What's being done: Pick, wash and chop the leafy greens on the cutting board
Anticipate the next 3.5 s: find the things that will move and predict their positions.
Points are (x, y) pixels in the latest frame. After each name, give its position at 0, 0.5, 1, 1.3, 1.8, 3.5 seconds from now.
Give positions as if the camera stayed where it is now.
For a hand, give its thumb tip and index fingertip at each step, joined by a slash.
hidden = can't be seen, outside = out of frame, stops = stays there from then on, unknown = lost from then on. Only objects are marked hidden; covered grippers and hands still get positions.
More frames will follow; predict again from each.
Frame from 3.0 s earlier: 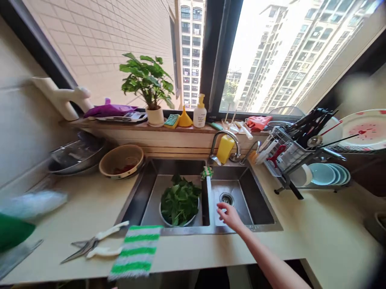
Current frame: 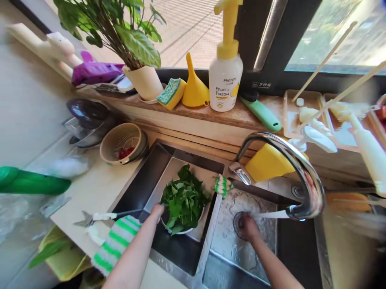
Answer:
leafy greens: hidden (173, 200) (243, 244) (273, 246) (272, 249) (276, 282)
round metal bowl: hidden (173, 211) hidden hidden hidden (258, 239)
right hand: (244, 229)/(240, 218) (252, 234)/(251, 233) (313, 268)/(293, 247) (245, 245)/(256, 223) (261, 240)/(260, 231) (287, 215)/(279, 207)

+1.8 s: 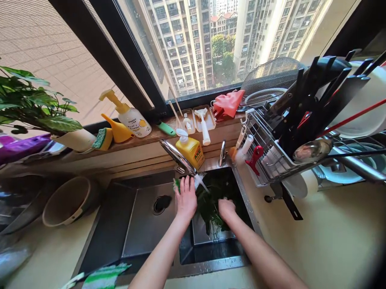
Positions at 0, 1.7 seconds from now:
leafy greens: (212, 204) (216, 221)
left hand: (190, 193)/(193, 178) (173, 207)/(175, 202)
right hand: (217, 207)/(216, 202) (210, 178)/(208, 176)

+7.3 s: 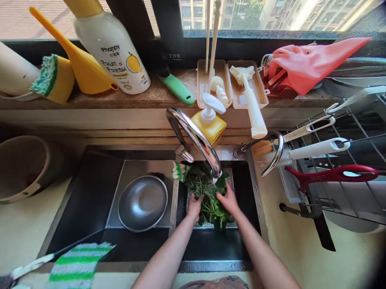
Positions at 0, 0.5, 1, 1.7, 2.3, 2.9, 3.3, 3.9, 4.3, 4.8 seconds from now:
left hand: (203, 195)/(200, 190) (198, 219)/(193, 205) (196, 239)/(196, 227) (206, 195)/(206, 185) (195, 197)/(186, 193) (198, 192)/(200, 191) (202, 190)/(201, 186) (206, 194)/(205, 191) (204, 192)/(204, 192) (201, 187)/(203, 187)
right hand: (216, 192)/(221, 179) (207, 195)/(209, 183) (196, 203)/(194, 191) (222, 192)/(225, 187) (227, 191)/(229, 191) (221, 190)/(228, 180) (215, 196)/(213, 184) (217, 188)/(219, 178) (216, 194)/(215, 191) (225, 187)/(223, 184)

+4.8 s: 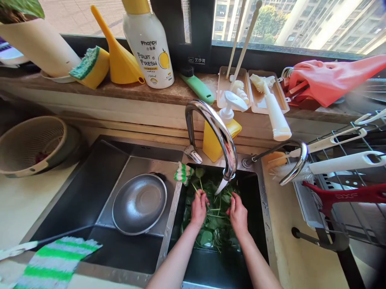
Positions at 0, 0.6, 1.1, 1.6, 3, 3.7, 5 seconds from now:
leafy greens: (215, 214) (210, 212) (213, 212) (214, 217) (213, 219) (212, 224) (210, 220)
left hand: (204, 194)/(206, 194) (218, 211)/(218, 208) (208, 198)/(210, 204) (207, 198)/(206, 201) (206, 199)/(206, 202) (194, 208)/(195, 209) (223, 230)/(218, 229)
right hand: (230, 198)/(228, 195) (215, 199)/(215, 203) (214, 209)/(213, 207) (231, 195)/(228, 193) (216, 236)/(217, 245) (257, 236)/(261, 246) (220, 236)/(218, 239)

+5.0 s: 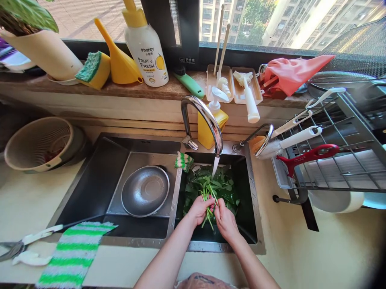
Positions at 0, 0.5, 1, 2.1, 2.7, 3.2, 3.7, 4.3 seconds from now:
leafy greens: (208, 195) (208, 196) (184, 195) (208, 193) (208, 195) (202, 199) (204, 199) (197, 194)
left hand: (218, 200)/(214, 201) (213, 210)/(211, 208) (182, 215)/(184, 212) (211, 203)/(209, 207) (210, 202)/(208, 203) (201, 191)/(199, 193) (208, 199)/(206, 202) (190, 204)/(198, 211)
right hand: (217, 206)/(215, 209) (217, 203)/(216, 207) (233, 188)/(231, 188) (212, 206)/(206, 201) (209, 206)/(208, 210) (236, 215)/(235, 222) (216, 211)/(216, 216) (215, 167)/(213, 168)

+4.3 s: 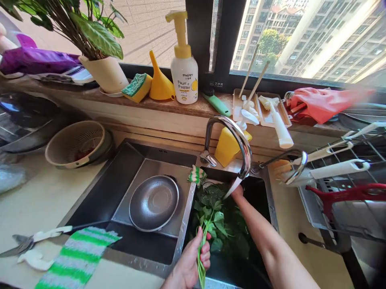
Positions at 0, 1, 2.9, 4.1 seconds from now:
leafy greens: (210, 215) (214, 217) (188, 245) (211, 215)
left hand: (202, 226)/(210, 237) (214, 214)/(216, 219) (184, 253)/(190, 258) (210, 210)/(211, 214)
right hand: (228, 185)/(226, 187) (222, 213)/(219, 215) (120, 235)/(126, 235) (232, 197)/(232, 201)

